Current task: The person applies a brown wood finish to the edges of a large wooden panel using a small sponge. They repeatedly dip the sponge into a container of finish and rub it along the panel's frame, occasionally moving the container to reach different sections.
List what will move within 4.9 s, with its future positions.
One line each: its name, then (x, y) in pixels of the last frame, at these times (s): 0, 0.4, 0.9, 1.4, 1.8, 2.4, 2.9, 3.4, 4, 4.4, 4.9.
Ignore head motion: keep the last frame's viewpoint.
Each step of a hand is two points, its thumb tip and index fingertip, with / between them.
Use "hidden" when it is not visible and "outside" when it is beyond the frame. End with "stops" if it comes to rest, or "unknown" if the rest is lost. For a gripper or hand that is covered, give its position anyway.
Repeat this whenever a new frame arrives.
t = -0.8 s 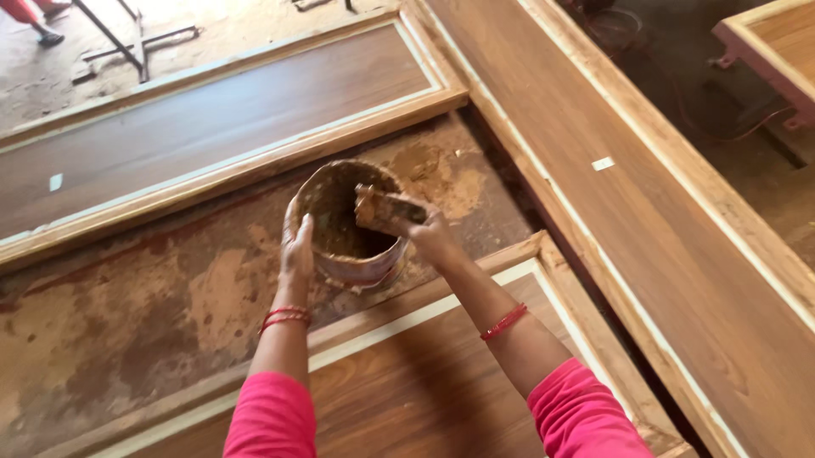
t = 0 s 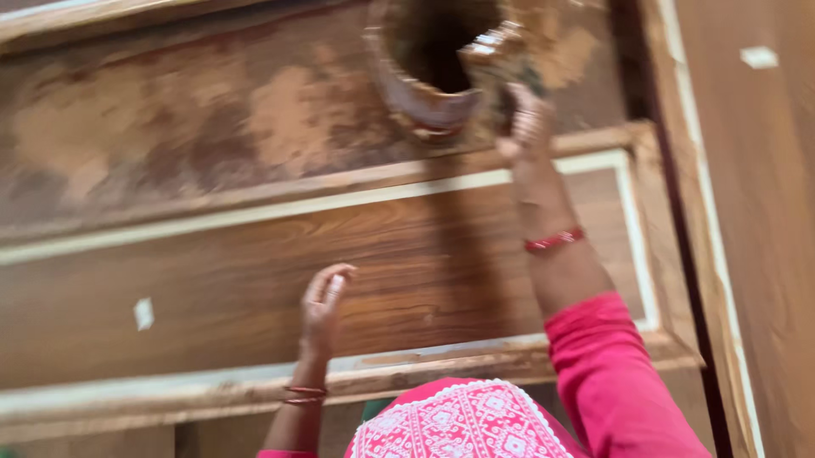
flat scraper with brown paste: (500, 70) (494, 78) (341, 262) (121, 457) outside outside outside outside outside outside outside
left hand: (341, 277)/(349, 269) (368, 314)/(376, 301) (340, 337)/(335, 311) outside/(142, 455) outside outside outside outside outside outside outside
right hand: (511, 81)/(513, 78) (509, 91)/(507, 90) (357, 277)/(347, 245) outside/(116, 453) outside outside outside outside outside outside outside

